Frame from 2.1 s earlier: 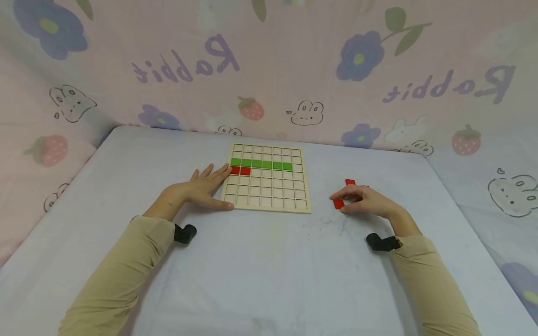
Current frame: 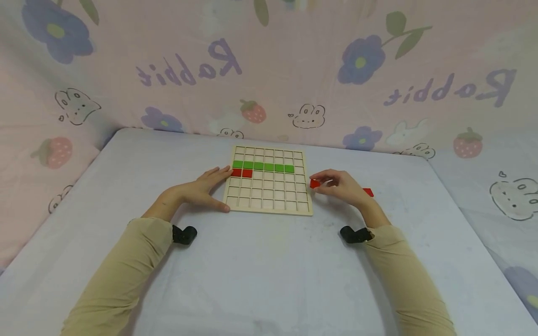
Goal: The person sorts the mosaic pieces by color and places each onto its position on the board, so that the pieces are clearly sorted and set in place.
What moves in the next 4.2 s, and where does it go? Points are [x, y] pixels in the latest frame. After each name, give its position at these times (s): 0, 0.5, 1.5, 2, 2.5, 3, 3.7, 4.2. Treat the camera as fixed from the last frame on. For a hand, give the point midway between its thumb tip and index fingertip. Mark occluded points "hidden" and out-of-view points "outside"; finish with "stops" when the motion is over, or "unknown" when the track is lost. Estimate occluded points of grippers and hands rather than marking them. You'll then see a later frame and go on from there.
red square mosaic tile: [315, 184] [296, 175] [270, 173] [264, 173] [261, 173] stops
right hand: [316, 185] [296, 176] [269, 174] [264, 173] [260, 174] stops

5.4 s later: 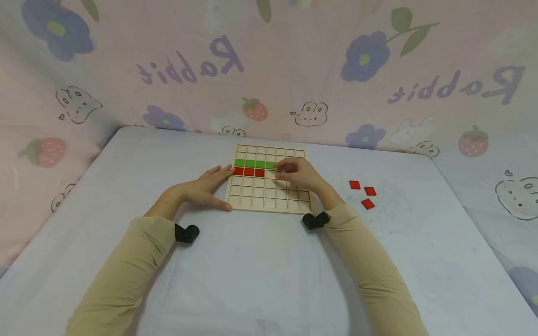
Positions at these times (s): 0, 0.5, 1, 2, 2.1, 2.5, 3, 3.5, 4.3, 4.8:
right hand: [277, 172] [283, 172] [290, 172] [303, 173] [304, 174] [311, 174] [319, 175] [327, 176] [338, 178] [346, 179]

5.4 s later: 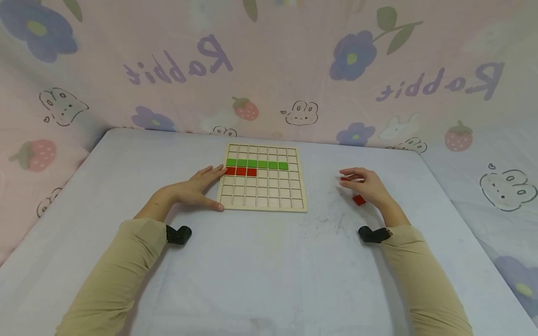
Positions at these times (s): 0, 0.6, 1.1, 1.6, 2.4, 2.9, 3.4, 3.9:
red square mosaic tile: [346, 179] [346, 179] [345, 182] [341, 181] [329, 172] [319, 168] [311, 165] [301, 165]
right hand: [345, 177] [347, 181] [347, 183] [342, 181] [330, 172] [321, 168] [310, 165] [302, 165]

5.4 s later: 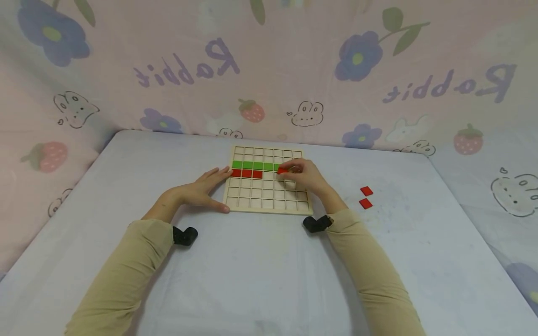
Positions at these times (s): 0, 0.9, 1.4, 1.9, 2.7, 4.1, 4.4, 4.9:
red square mosaic tile: [283, 171] [272, 174] stops
right hand: [281, 172] [270, 175] [272, 175] [272, 174] [284, 172] [311, 173] [321, 172] [337, 174]

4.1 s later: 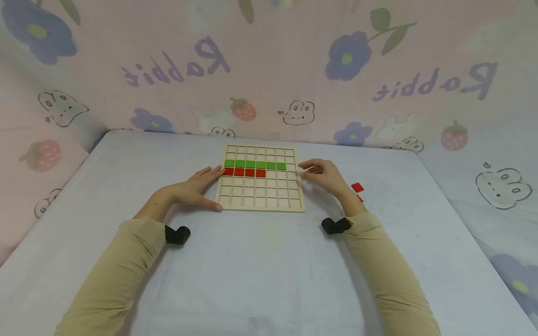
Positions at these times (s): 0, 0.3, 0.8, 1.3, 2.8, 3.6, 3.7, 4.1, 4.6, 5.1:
red square mosaic tile: [357, 188] [357, 188] hidden hidden [357, 186] [356, 186] [356, 186] [354, 183] [350, 179] [343, 179]
right hand: [302, 170] [312, 169] [328, 171] [342, 174] [358, 185] [358, 186] [358, 186] [356, 183] [353, 178] [346, 178]

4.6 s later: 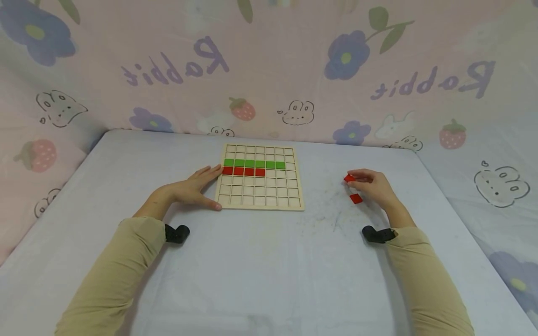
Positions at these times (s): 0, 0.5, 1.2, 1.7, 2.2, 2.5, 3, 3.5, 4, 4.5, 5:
red square mosaic tile: [349, 178] [342, 178] [329, 175] [320, 173] [311, 171] [306, 170] [296, 168] [287, 168] [279, 169] [274, 171] [272, 172]
right hand: [352, 177] [345, 177] [332, 175] [322, 173] [313, 171] [309, 170] [299, 168] [288, 167] [280, 167] [275, 170] [273, 171]

